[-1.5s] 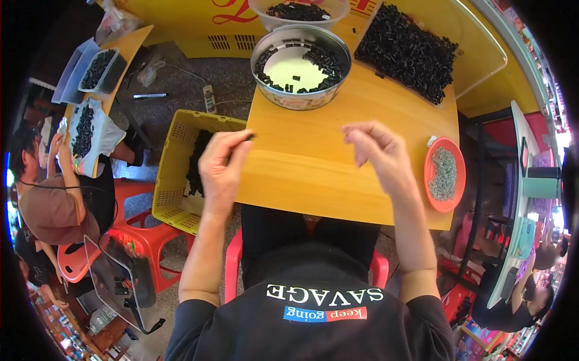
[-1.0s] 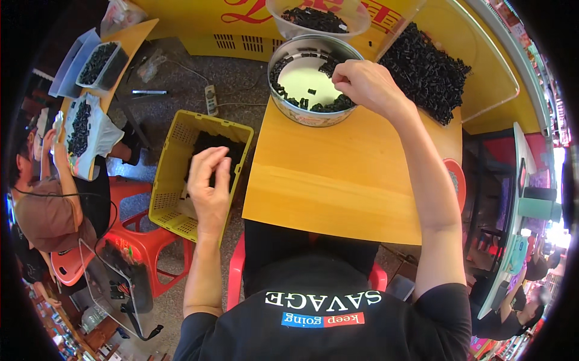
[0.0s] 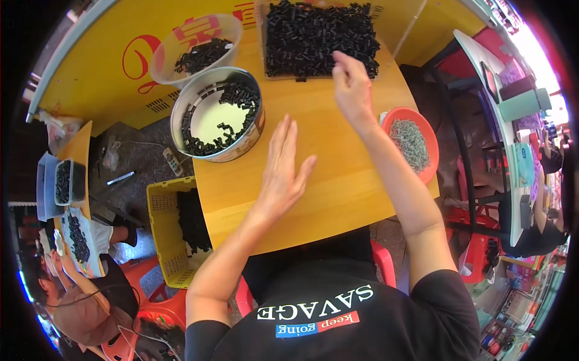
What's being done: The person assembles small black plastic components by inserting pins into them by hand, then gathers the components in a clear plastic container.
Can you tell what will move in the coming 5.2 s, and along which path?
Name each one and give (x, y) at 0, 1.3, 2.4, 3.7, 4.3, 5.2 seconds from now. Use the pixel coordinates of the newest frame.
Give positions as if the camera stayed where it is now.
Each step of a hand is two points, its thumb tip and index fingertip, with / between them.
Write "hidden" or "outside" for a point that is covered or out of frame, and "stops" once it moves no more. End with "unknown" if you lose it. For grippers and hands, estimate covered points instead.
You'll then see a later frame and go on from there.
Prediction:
left hand: (311, 156)/(295, 121) (302, 76)/(284, 58) (297, 77)/(282, 60) (301, 77)/(283, 58) stops
right hand: (339, 67)/(337, 55) (362, 64)/(364, 58) (369, 68)/(370, 61) (362, 69)/(365, 62) stops

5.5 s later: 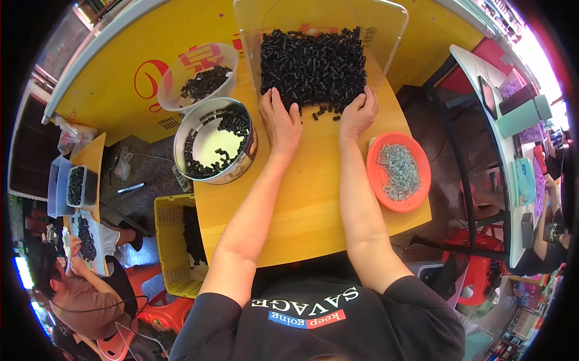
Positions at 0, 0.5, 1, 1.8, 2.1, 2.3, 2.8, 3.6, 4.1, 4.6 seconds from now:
bunch of black plastic components: (317, 98) (316, 99) (317, 101) (319, 103) (319, 105) (319, 106) (317, 106) (319, 110) stops
left hand: (295, 105)/(274, 89) (297, 107)/(281, 90) (295, 105)/(280, 90) (307, 109)/(299, 96) (302, 106)/(284, 87) (305, 108)/(294, 89) (313, 109)/(299, 85) (311, 113)/(305, 97) (306, 109)/(288, 90) (298, 106)/(280, 90)
right hand: (361, 95)/(366, 87) (356, 95)/(358, 88) (352, 92)/(356, 88) (342, 91)/(347, 90) (357, 91)/(357, 92) (352, 92)/(352, 96) (333, 92)/(355, 85) (344, 94)/(352, 87) (354, 97)/(357, 94) (351, 94)/(353, 92)

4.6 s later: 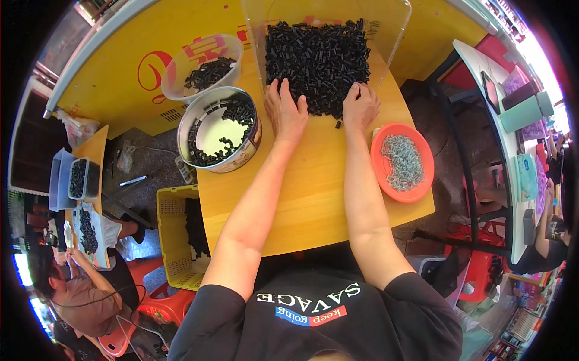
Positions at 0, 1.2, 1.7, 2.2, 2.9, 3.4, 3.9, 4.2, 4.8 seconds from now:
bunch of black plastic components: (322, 102) (321, 103) (321, 103) (319, 104) (324, 111) (322, 109) (321, 110) (320, 111) (318, 116)
left hand: (302, 97)/(284, 80) (304, 106)/(290, 88) (304, 102)/(285, 84) (310, 112)/(295, 90) (308, 110)/(290, 88) (308, 105)/(291, 85) (311, 102)/(291, 82) (316, 108)/(302, 86) (317, 122)/(310, 100)
right hand: (355, 86)/(357, 83) (349, 87)/(351, 86) (346, 85)/(357, 79) (339, 94)/(345, 84) (350, 94)/(362, 88) (345, 93)/(351, 89) (332, 88)/(348, 78) (325, 94)/(338, 83) (321, 107)/(326, 95)

